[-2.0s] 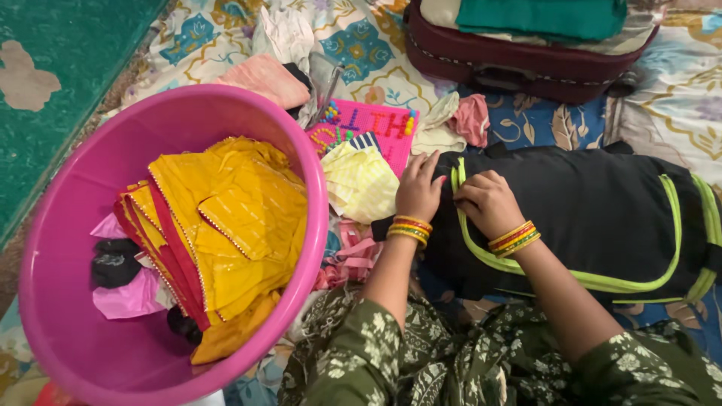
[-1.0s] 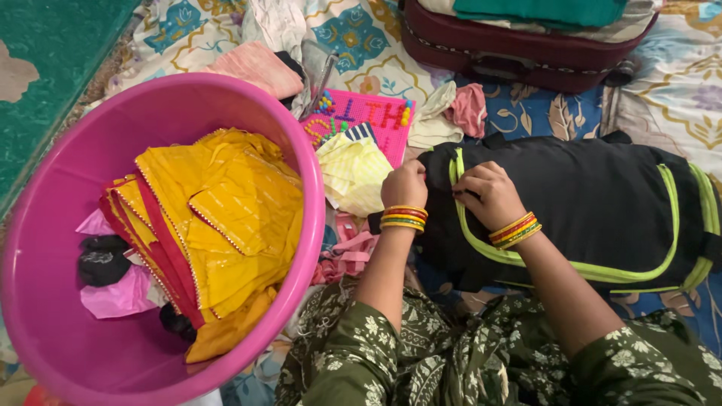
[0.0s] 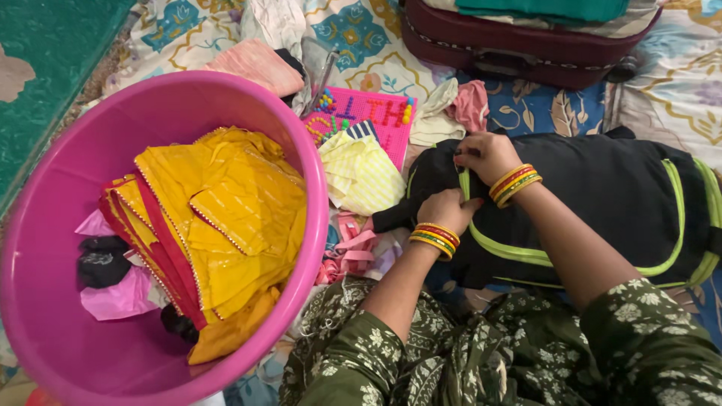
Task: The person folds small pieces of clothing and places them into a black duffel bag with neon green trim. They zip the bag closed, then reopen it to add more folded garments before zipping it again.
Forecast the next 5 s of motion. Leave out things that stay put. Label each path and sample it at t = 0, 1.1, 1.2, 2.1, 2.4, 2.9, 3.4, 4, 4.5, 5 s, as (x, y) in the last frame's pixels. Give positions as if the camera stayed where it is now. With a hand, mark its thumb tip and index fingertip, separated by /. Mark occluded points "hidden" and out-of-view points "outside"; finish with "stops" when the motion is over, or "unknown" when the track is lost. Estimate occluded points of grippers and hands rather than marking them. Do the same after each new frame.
left hand: (482, 201)/(464, 206) (483, 184)/(465, 199) (483, 184)/(463, 200) (532, 222)/(513, 170) (535, 219)/(512, 166) (552, 189)/(543, 150) (544, 185)/(541, 148) (509, 210)/(477, 169) (516, 210)/(478, 164) (541, 204)/(513, 153)
right hand: (458, 162)/(462, 153) (465, 137)/(467, 135) (470, 128)/(469, 128) (507, 207)/(519, 167) (506, 207)/(517, 167) (551, 183)/(565, 149) (547, 181)/(562, 147) (597, 191)/(629, 162) (596, 191)/(626, 163) (563, 203)/(588, 168)

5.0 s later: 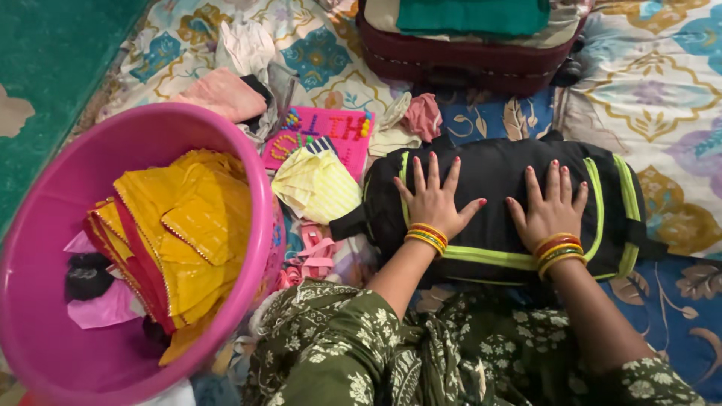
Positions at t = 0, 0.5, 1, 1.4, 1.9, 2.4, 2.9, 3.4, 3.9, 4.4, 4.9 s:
black duffel bag with neon green trim: (501, 210) (514, 208) (505, 213) (498, 202) (500, 199) (456, 186) (457, 181) (456, 182) (468, 189) (441, 183) (449, 183)
left hand: (484, 202)/(456, 157) (392, 187)/(367, 178) (404, 193)/(379, 184) (396, 180)/(370, 182) (390, 176)/(386, 179) (356, 151)/(349, 158) (525, 217)/(520, 187) (576, 237)/(597, 191) (587, 289)/(590, 283) (533, 296)/(521, 281) (555, 272)/(544, 257)
right hand: (509, 200)/(530, 167) (555, 178)/(589, 159) (603, 183)/(638, 188) (606, 171)/(622, 195) (615, 180)/(618, 191) (569, 170)/(578, 188) (566, 257)/(575, 259) (616, 199)/(650, 198) (692, 235)/(671, 229) (535, 270)/(532, 260) (570, 256)/(575, 263)

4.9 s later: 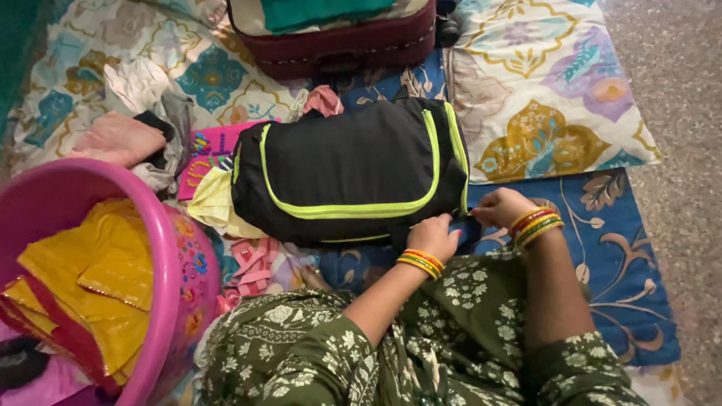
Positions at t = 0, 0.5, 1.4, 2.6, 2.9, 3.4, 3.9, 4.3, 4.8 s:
left hand: (459, 232)/(449, 221) (450, 208)/(452, 184) (461, 214)/(448, 186) (459, 213)/(457, 208) (456, 213)/(465, 202) (463, 219)/(462, 203) (457, 201)/(453, 198) (456, 204)/(452, 203) (457, 209)/(451, 205)
right hand: (475, 214)/(483, 219) (471, 229)/(477, 228) (467, 192)/(467, 202) (460, 207)/(471, 202) (470, 185)/(471, 199) (465, 216)/(470, 214) (466, 201)/(472, 196) (462, 205)/(464, 200) (458, 209)/(468, 210)

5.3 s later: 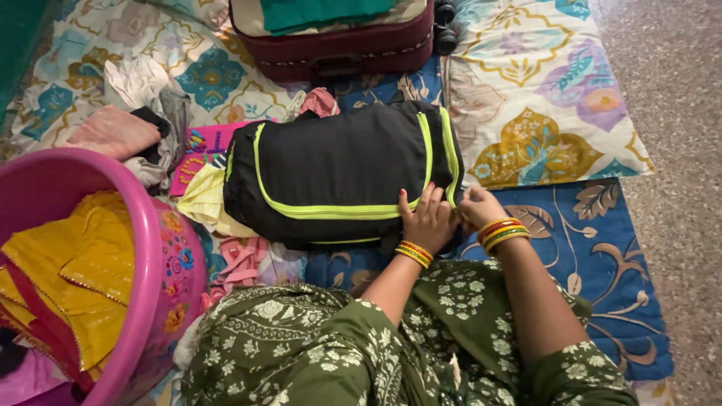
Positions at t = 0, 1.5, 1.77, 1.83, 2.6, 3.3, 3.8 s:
left hand: (453, 207)/(444, 207) (454, 218)/(454, 223) (456, 223)/(454, 224) (457, 224)/(455, 225) (461, 219)/(453, 210) (453, 194)/(447, 193) (458, 193)/(443, 182)
right hand: (458, 205)/(463, 203) (457, 214)/(465, 203) (463, 205)/(472, 195) (465, 199)/(475, 190) (479, 181)/(479, 178) (464, 195)/(467, 190) (466, 189)/(475, 177)

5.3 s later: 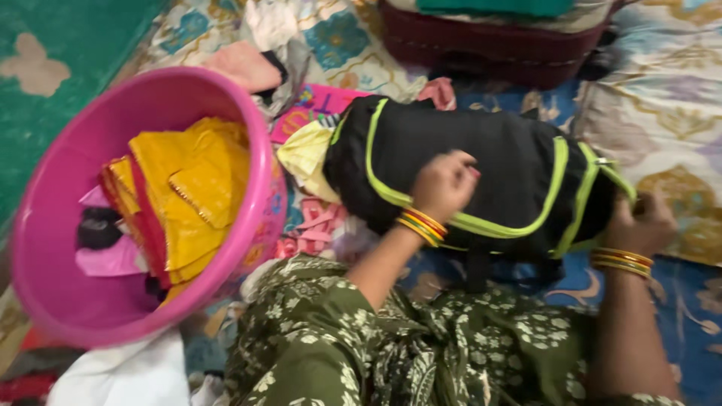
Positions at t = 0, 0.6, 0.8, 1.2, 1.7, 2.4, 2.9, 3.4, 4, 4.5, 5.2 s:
pale yellow striped garment: (305, 158) (320, 139) (324, 137) (304, 110) (531, 183) (497, 182) (502, 185) (508, 170) (488, 183) (495, 216) (634, 231)
left hand: (472, 171)/(469, 163) (322, 147)/(287, 117) (319, 149)/(304, 126) (303, 124)/(301, 106) (528, 229)/(550, 215) (477, 164)/(429, 129) (456, 150)/(459, 151) (498, 169)/(515, 148) (457, 150)/(468, 134) (486, 184)/(506, 173) (586, 227)/(598, 220)
right hand: (624, 201)/(633, 205) (616, 204)/(624, 200) (615, 204)/(622, 199) (618, 203)/(623, 200) (573, 186)/(544, 160) (564, 164)/(528, 151) (533, 178)/(531, 159) (490, 218)/(494, 173) (499, 228)/(495, 205) (508, 240)/(509, 196) (645, 254)/(662, 221)

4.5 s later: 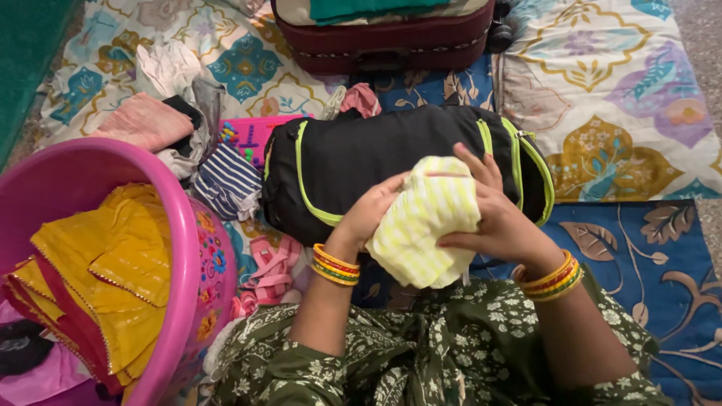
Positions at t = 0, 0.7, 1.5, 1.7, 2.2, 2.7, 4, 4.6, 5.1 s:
black duffel bag with neon green trim: (402, 179) (405, 184) (400, 188) (401, 187) (398, 185) (387, 189) (424, 183) (394, 177) (389, 174)
pale yellow striped garment: (425, 223) (558, 199) (515, 212) (516, 199) (513, 202) hidden (544, 192) hidden hidden
left hand: (410, 192)/(427, 175) (515, 206)/(524, 197) (512, 200)/(515, 194) (512, 201)/(514, 198) (504, 203)/(507, 198) (503, 205)/(505, 204) (381, 183)/(373, 155) (341, 162)/(306, 135) (345, 163)/(303, 134)
right hand: (441, 245)/(430, 203) (572, 218)/(578, 183) (504, 199)/(505, 188) (507, 174)/(518, 153) (517, 228)/(504, 182) (481, 169)/(483, 158) (482, 190)/(479, 176) (334, 99)/(335, 72) (337, 99)/(340, 98)

